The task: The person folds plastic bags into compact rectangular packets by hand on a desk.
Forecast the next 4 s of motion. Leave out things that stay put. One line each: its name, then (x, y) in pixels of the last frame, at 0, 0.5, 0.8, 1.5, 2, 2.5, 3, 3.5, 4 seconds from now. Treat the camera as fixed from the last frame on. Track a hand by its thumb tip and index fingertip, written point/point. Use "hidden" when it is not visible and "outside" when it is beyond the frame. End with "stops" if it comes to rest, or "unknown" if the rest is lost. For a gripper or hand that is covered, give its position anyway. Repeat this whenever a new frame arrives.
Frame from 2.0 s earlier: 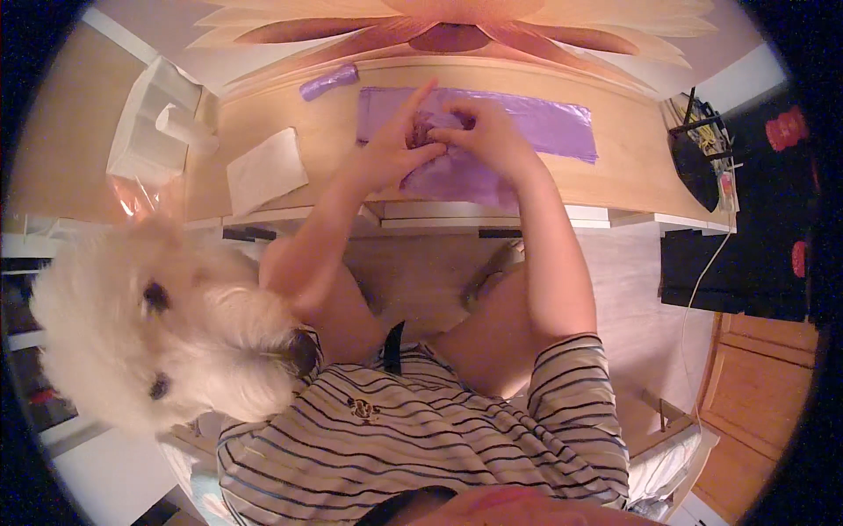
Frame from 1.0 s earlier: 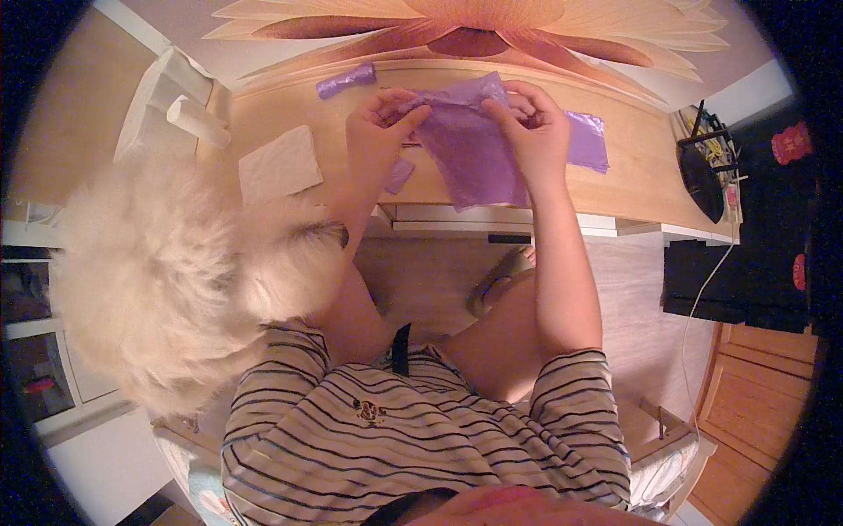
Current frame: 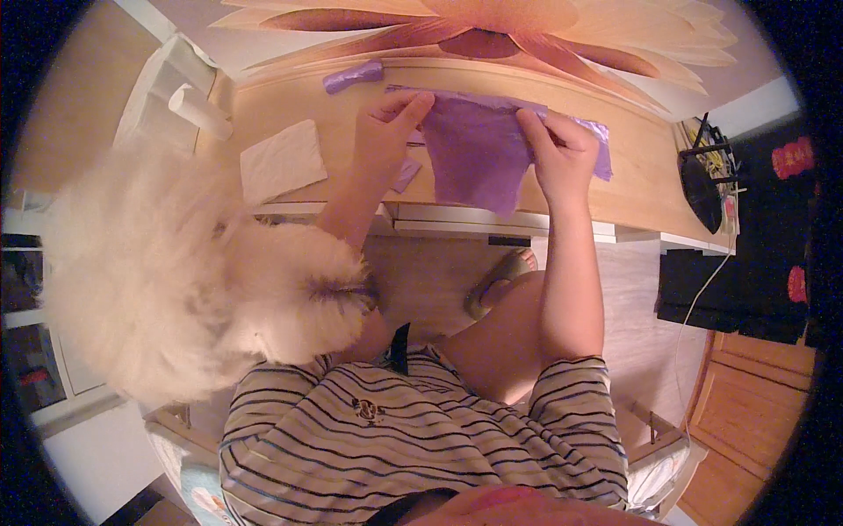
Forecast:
purple plastic bag: (477, 150) (477, 150) (482, 137) (475, 144) (466, 140) (454, 135) (453, 147) (498, 158) (495, 146)
left hand: (428, 100)/(435, 98) (420, 87)/(437, 81) (414, 87)/(431, 73) (425, 93)/(406, 76) (434, 98)/(433, 85) (422, 101)/(424, 91) (408, 100)/(419, 82) (449, 123)/(451, 84) (463, 116)/(456, 88)
right hand: (517, 113)/(517, 111) (536, 96)/(524, 93) (547, 93)/(530, 87) (524, 101)/(508, 96) (521, 104)/(508, 99) (499, 115)/(497, 101) (509, 115)/(514, 113) (525, 110)/(529, 93) (508, 110)/(510, 91)

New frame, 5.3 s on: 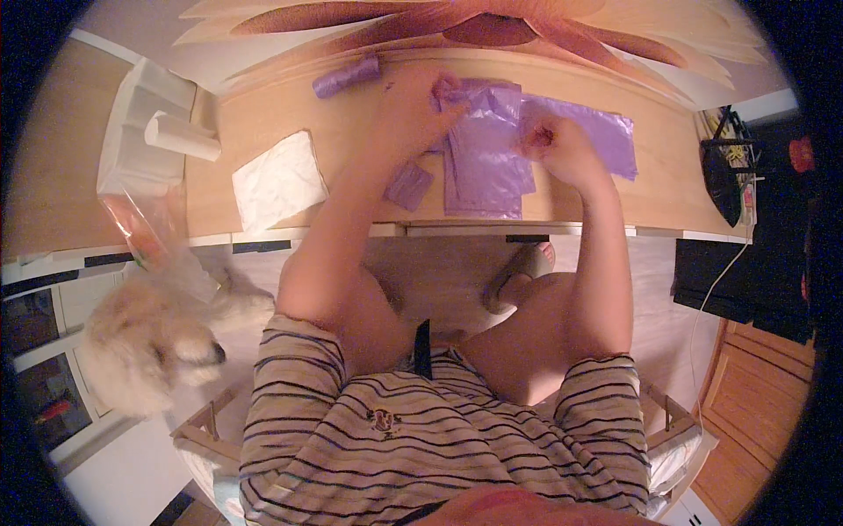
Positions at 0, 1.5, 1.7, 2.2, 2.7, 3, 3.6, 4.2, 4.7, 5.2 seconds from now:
left hand: (462, 108)/(449, 90) (439, 208)/(443, 201) (438, 211)/(443, 204) (458, 167)/(460, 143) (491, 136)/(467, 78) (494, 143)/(469, 83) (501, 165)/(463, 96) (496, 212)/(485, 152) (484, 217)/(487, 154) (464, 215)/(482, 179)
right hand: (521, 151)/(532, 147) (528, 207)/(529, 201) (527, 209)/(529, 204) (531, 197)/(526, 189) (486, 116)/(482, 79) (484, 115)/(481, 82) (488, 116)/(502, 76) (475, 119)/(482, 77) (474, 143)/(488, 101) (527, 199)/(517, 164)

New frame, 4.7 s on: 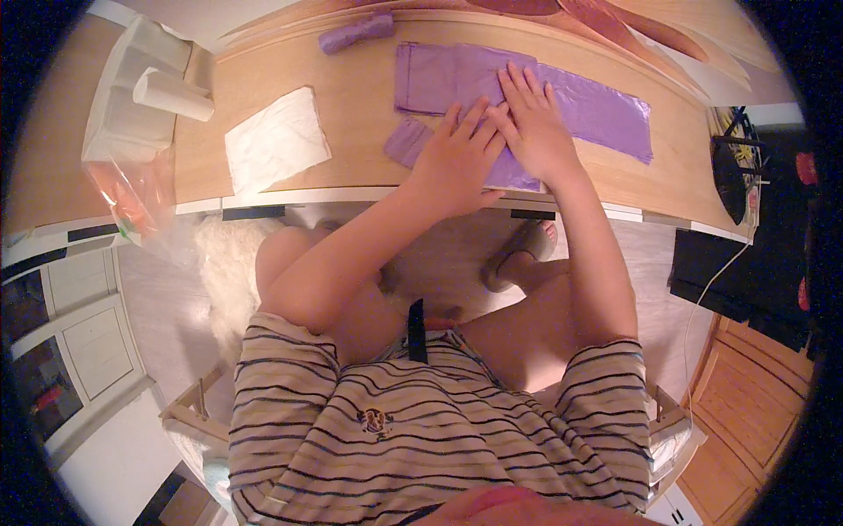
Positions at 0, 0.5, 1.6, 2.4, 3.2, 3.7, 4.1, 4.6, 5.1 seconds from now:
purple plastic bag: (501, 120) (495, 117) (502, 133) (508, 150) (505, 147) (503, 139) (501, 139) (511, 137) (504, 143)
left hand: (497, 189)/(505, 124) (477, 185)/(499, 149) (473, 197)/(490, 184) (479, 175)/(477, 164) (479, 126)/(466, 125) (477, 118)/(458, 116) (467, 118)/(449, 113) (508, 159)/(508, 109) (506, 160)/(504, 108)
right hand: (492, 111)/(509, 70) (545, 173)/(538, 135) (532, 202)/(531, 195) (534, 195)/(539, 169) (538, 127)/(542, 126) (530, 112)/(537, 113) (525, 107)/(536, 110) (527, 103)/(539, 101) (496, 146)/(509, 104)

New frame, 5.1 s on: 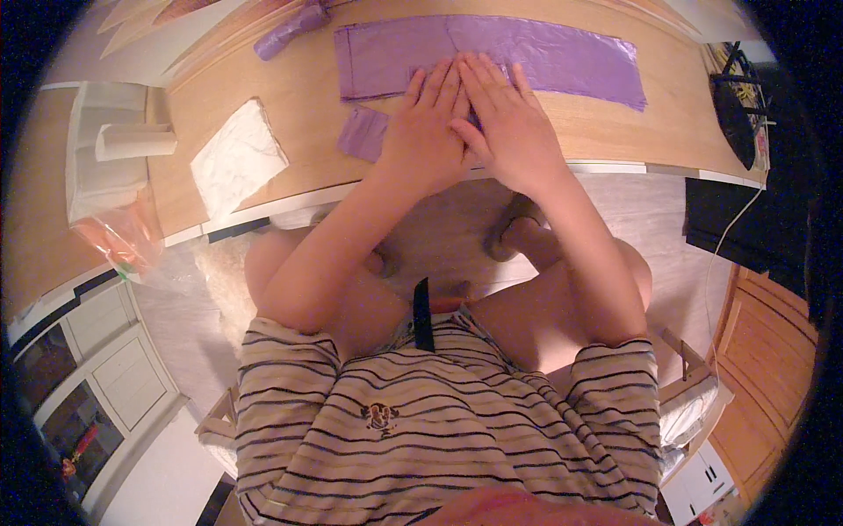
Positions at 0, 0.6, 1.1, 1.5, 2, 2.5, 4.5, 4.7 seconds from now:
purple plastic bag: (472, 112) (466, 107) (461, 107) (465, 101) (465, 121) (453, 137) (455, 131) (462, 133)
left hand: (477, 130)/(465, 73) (459, 125)/(442, 66) (444, 126)/(428, 69) (451, 173)/(472, 126) (442, 182)/(472, 158) (439, 195)/(463, 174) (479, 197)/(465, 114) (476, 200)/(466, 113)
right hand: (461, 117)/(468, 68) (481, 107)/(490, 60) (485, 108)/(500, 56) (499, 85)/(502, 50) (509, 98)/(500, 64) (506, 179)/(485, 146) (486, 140)/(477, 91) (455, 166)/(479, 99)

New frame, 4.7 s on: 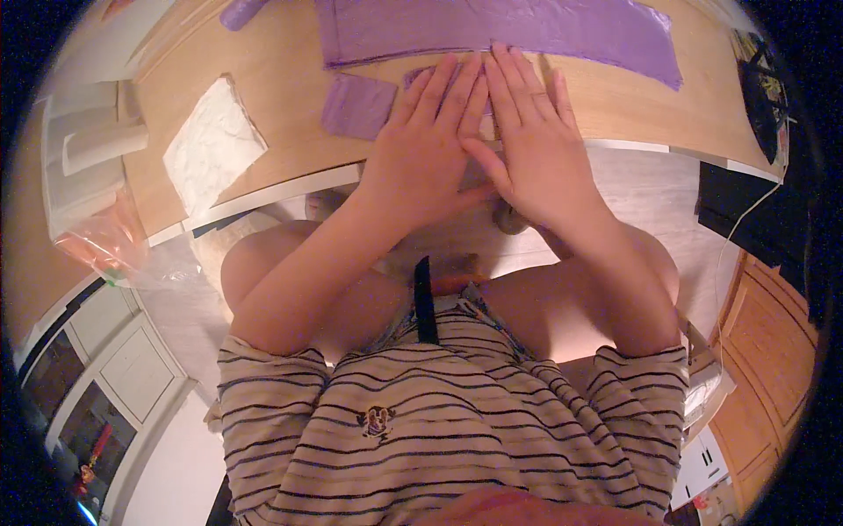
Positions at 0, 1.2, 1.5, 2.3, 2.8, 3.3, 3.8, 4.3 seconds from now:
purple plastic bag: (474, 101) (470, 102) (468, 120) (484, 128) (486, 117) (505, 140) (500, 144) (500, 168)
left hand: (491, 180)/(480, 78) (426, 148)/(422, 89) (424, 148)/(427, 115) (461, 151)/(457, 110) (467, 133)/(470, 120) (479, 145)/(474, 135) (464, 146)/(465, 125) (441, 148)/(457, 134)
right hand: (467, 141)/(495, 62) (529, 134)/(526, 86) (524, 144)/(523, 110) (533, 105)/(521, 92) (485, 129)/(496, 128) (499, 151)/(497, 118) (517, 149)/(505, 135) (540, 141)/(519, 140)

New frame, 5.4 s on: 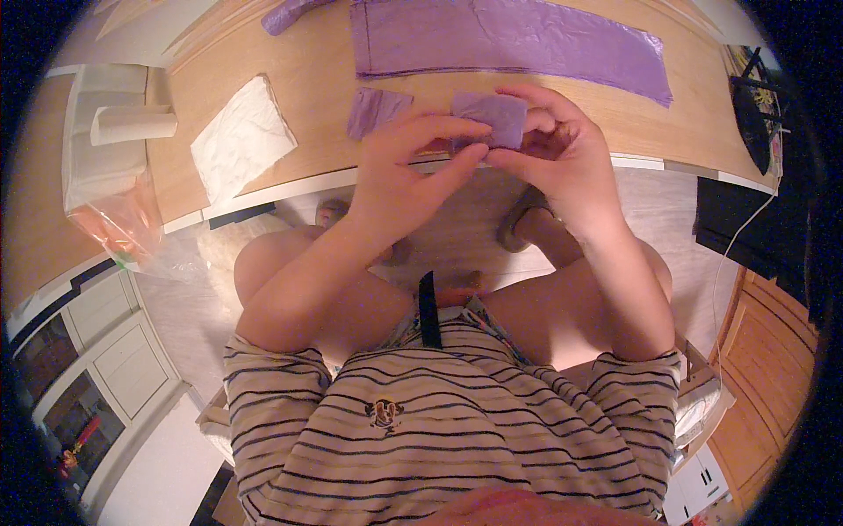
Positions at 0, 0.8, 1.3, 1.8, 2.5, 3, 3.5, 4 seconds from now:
purple plastic bag: (489, 122) (468, 44) (431, 68) (398, 82) (389, 81) (390, 77) (398, 87) (382, 100)
small folded purple bag packet: (379, 113) (386, 119) (372, 121) (368, 121) (361, 121) (361, 121) (361, 121) hidden
left hand: (471, 147)/(479, 129) (359, 126)/(368, 94) (352, 119)/(372, 85) (377, 93)/(378, 77) (360, 88)/(363, 73) (382, 95)/(371, 61) (388, 101)/(389, 86) (381, 115)/(384, 91)
right hand: (492, 154)/(502, 87) (502, 37)/(504, 3) (452, 71)/(442, 25) (413, 89)/(405, 63) (429, 73)/(397, 71) (404, 88)/(398, 65) (409, 89)/(406, 78) (398, 102)/(388, 86)

